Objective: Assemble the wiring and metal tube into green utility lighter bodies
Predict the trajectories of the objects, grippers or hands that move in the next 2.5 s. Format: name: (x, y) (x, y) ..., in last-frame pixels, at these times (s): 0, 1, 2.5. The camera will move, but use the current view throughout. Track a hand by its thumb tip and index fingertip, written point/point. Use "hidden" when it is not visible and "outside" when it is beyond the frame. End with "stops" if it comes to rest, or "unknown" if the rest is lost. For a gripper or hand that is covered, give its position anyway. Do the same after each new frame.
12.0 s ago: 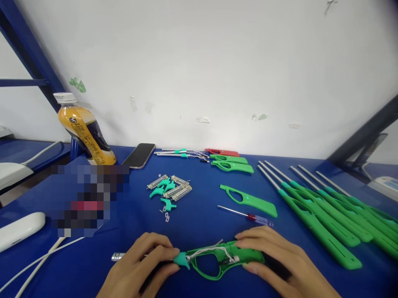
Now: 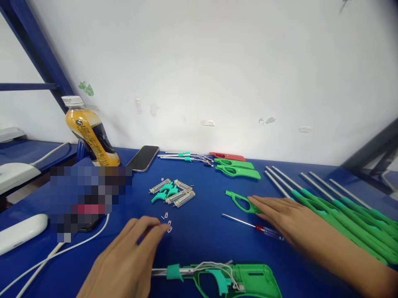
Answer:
clear plastic fuel cartridge: (184, 199) (184, 199) (215, 212)
left hand: (152, 246)/(173, 231) (147, 217)/(157, 223) (167, 201)/(168, 211)
right hand: (266, 215)/(248, 203) (260, 235)/(235, 238) (220, 205)/(217, 208)

